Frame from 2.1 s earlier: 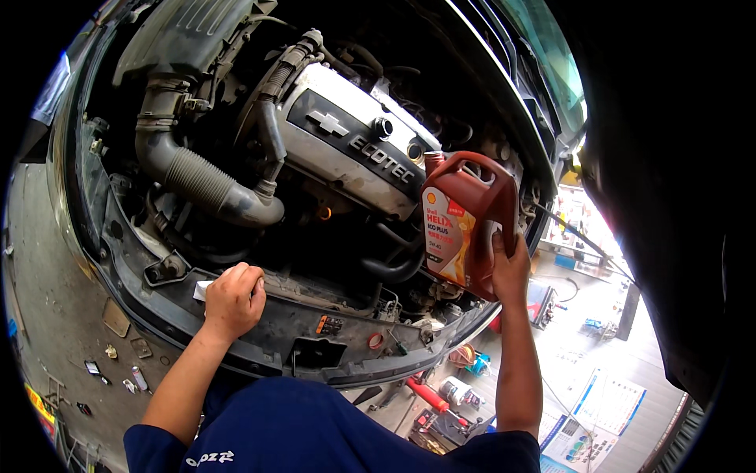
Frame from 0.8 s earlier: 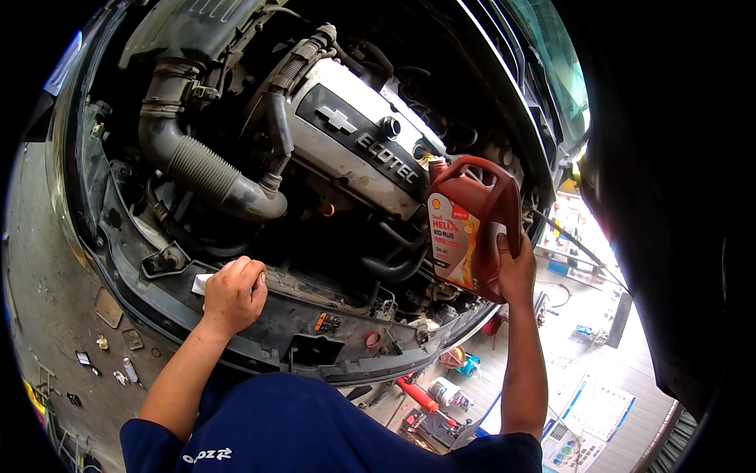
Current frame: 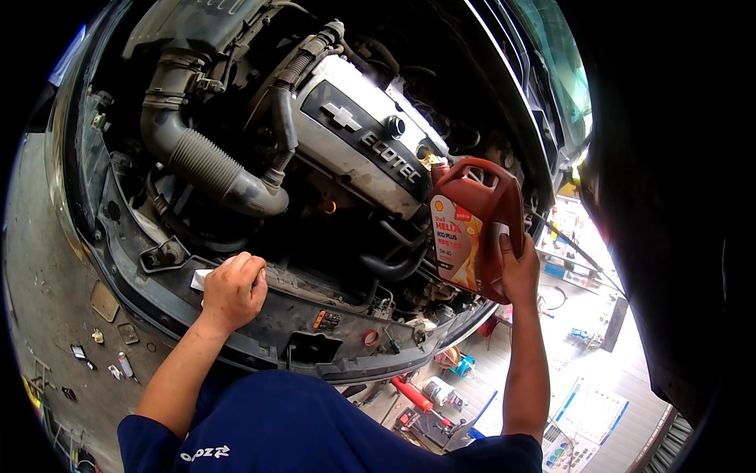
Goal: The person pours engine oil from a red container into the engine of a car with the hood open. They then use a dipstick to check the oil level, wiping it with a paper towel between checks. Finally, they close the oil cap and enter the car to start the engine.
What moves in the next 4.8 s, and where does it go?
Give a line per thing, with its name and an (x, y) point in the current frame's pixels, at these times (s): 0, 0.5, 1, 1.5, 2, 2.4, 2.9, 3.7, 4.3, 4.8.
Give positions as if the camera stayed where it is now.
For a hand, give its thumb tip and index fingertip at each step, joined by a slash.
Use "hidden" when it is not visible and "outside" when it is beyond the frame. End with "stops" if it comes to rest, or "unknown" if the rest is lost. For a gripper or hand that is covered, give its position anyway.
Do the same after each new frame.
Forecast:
red engine oil container: (476, 227) (479, 226) (480, 224) (482, 220) (482, 214) (481, 203) (473, 177) (480, 162) (464, 149) (461, 148)
white paper towel: (200, 279) (199, 279) (199, 279) (199, 279) (199, 279) (200, 280) (200, 280) (191, 312) stops
left hand: (261, 272)/(261, 269) (261, 273)/(260, 269) (261, 273)/(260, 268) (262, 272)/(260, 268) (262, 272)/(261, 269) (263, 273)/(261, 269) (262, 273)/(261, 270) (252, 298)/(249, 293) (245, 295)/(241, 292) (245, 297)/(241, 294)
right hand: (503, 234)/(510, 236) (506, 233)/(513, 235) (508, 230)/(513, 234) (509, 225)/(516, 230) (507, 216)/(517, 219) (505, 202)/(520, 207) (491, 168)/(512, 167) (465, 127)/(492, 121) (458, 113)/(479, 104) (453, 115)/(474, 100)

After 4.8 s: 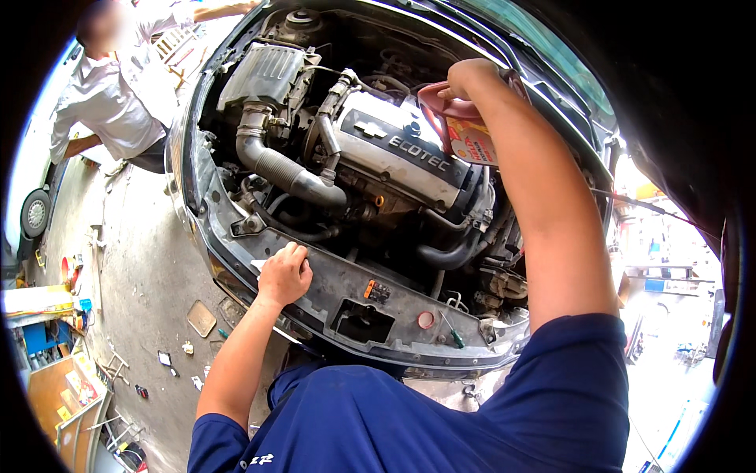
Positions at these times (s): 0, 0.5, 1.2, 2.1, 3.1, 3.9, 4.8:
red engine oil container: (464, 127) (462, 124) (462, 124) (490, 157) (523, 213) (363, 371) outside
small red bottle cap: (426, 319) (426, 319) (426, 319) (426, 319) (426, 319) (426, 319) (238, 409)
white paper towel: (257, 265) (256, 265) (256, 264) (260, 265) (277, 275) (305, 462) (198, 467)
left hand: (305, 263)/(302, 259) (305, 263)/(303, 258) (305, 263)/(302, 260) (309, 264)/(304, 261) (338, 263)/(338, 258) (310, 415)/(313, 383) (216, 457)/(205, 451)
right hand: (441, 100)/(459, 87) (440, 97)/(461, 87) (442, 97)/(461, 87) (498, 134)/(520, 139) (539, 214)/(545, 222) (334, 411)/(348, 394) (248, 410)/(232, 388)

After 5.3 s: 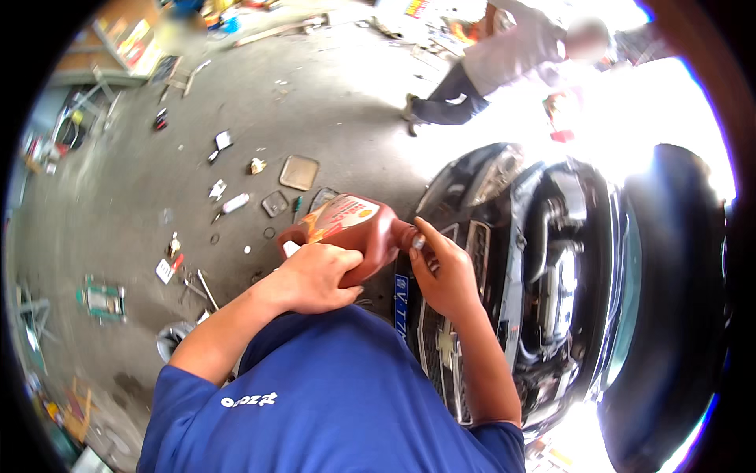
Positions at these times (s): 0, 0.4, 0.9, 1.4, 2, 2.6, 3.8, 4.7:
red engine oil container: (346, 234) (293, 245) (299, 232) (292, 233) (225, 224) (176, 207) stops
small red bottle cap: (417, 240) (364, 230) (370, 214) (360, 216) (247, 197) hidden hidden hidden
white paper towel: (291, 248) (267, 263) (274, 255) (277, 255) (191, 261) (389, 276) (530, 295) (535, 318)
left hand: (358, 291)/(345, 275) (334, 291)/(320, 278) (339, 276)/(325, 264) (338, 273)/(327, 263) (237, 246)/(226, 243) (392, 260)/(402, 252) (530, 290)/(534, 284) (540, 303)/(538, 300)
right hand: (414, 250)/(418, 224) (382, 245)/(368, 215) (368, 225)/(373, 203) (366, 217)/(366, 190) (389, 249)/(400, 223) (424, 303)/(421, 294) (523, 303)/(522, 306) (554, 379)/(549, 379)

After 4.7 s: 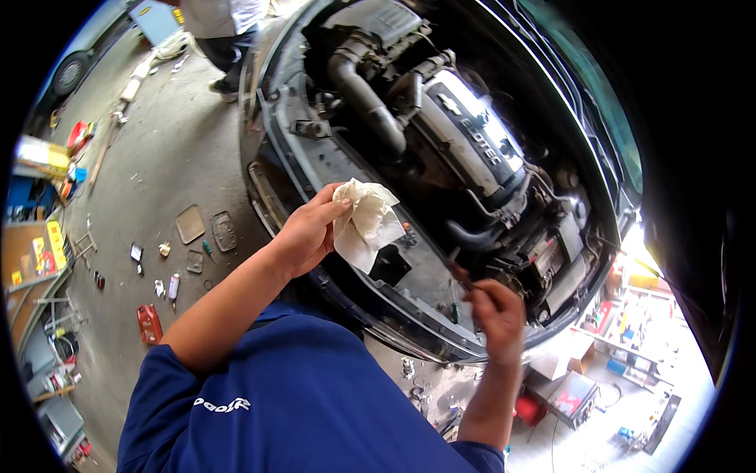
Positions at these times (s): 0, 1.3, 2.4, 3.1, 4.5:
white paper towel: (365, 221) (109, 346) (131, 320) (132, 325) (342, 223)
oil dipstick with yellow handle: (458, 272) (170, 381) (160, 333) (144, 341) (426, 305)
left hand: (343, 201)/(357, 191) (109, 353)/(108, 350) (121, 321)/(122, 313) (121, 325)/(120, 315) (358, 177)/(376, 187)
right hand: (476, 294)/(466, 297) (192, 394)/(195, 388) (183, 359)/(190, 363) (163, 355)/(166, 365) (453, 359)/(443, 360)

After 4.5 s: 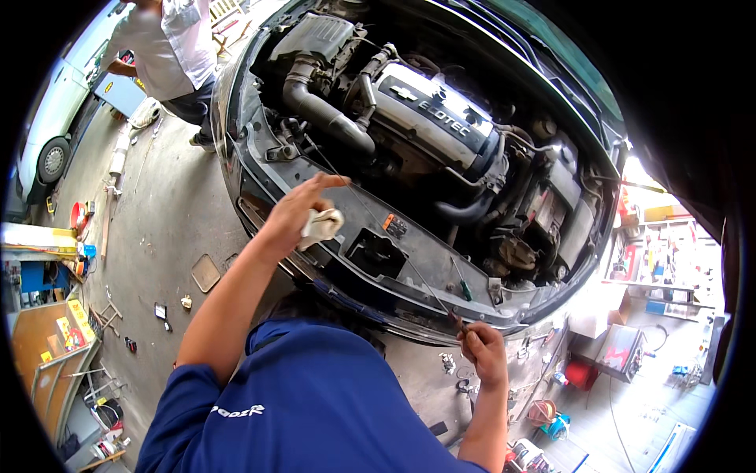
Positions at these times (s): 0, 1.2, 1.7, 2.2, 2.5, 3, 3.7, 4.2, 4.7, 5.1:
white paper towel: (320, 226) (419, 181) (381, 181) (363, 190) (394, 207) (407, 219) (310, 277) (242, 377) (200, 431) (179, 445)
oil dipstick with yellow handle: (428, 286) (484, 211) (408, 161) (407, 161) (463, 190) (484, 264) (439, 270) (359, 307) (261, 372) (215, 398)
left hand: (321, 180)/(344, 186) (415, 163)/(423, 170) (391, 162)/(393, 171) (378, 177)/(371, 177) (399, 180)/(410, 187) (417, 175)/(433, 187) (320, 221)/(353, 226) (227, 337)/(253, 324) (184, 405)/(193, 391) (162, 426)/(169, 415)
right hand: (468, 333)/(460, 337) (526, 218)/(527, 229) (410, 163)/(418, 166) (405, 161)/(412, 166) (502, 205)/(506, 217) (548, 351)/(541, 363) (584, 326)/(585, 330) (561, 234)/(574, 227) (453, 289)/(480, 264) (311, 357)/(359, 322)

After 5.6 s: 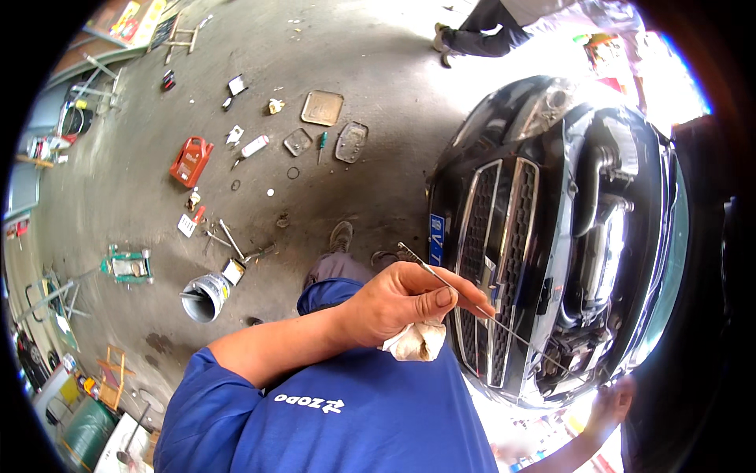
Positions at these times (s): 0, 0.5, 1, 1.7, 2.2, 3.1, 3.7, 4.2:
white paper towel: (415, 341) (568, 314) (567, 281) (567, 273) (565, 241) (557, 239) stops
oil dipstick with yellow handle: (517, 337) (584, 367) (590, 334) (595, 288) (570, 249) (579, 256) stops
black oil filler cap: (616, 255) (616, 255) (616, 255) (616, 255) (616, 255) (619, 272) (607, 281) (607, 280)
left hand: (455, 297)/(481, 301) (591, 289)/(586, 297) (578, 270)/(575, 277) (578, 261)/(572, 266) (568, 234)/(569, 232) (561, 232)/(561, 228) stops
right hand: (617, 386)/(618, 386) (579, 422)/(578, 416) (593, 372)/(593, 372) (596, 303)/(595, 305) (565, 249)/(567, 249) (617, 270)/(623, 269) (604, 284)/(612, 279) (604, 286)/(610, 276)

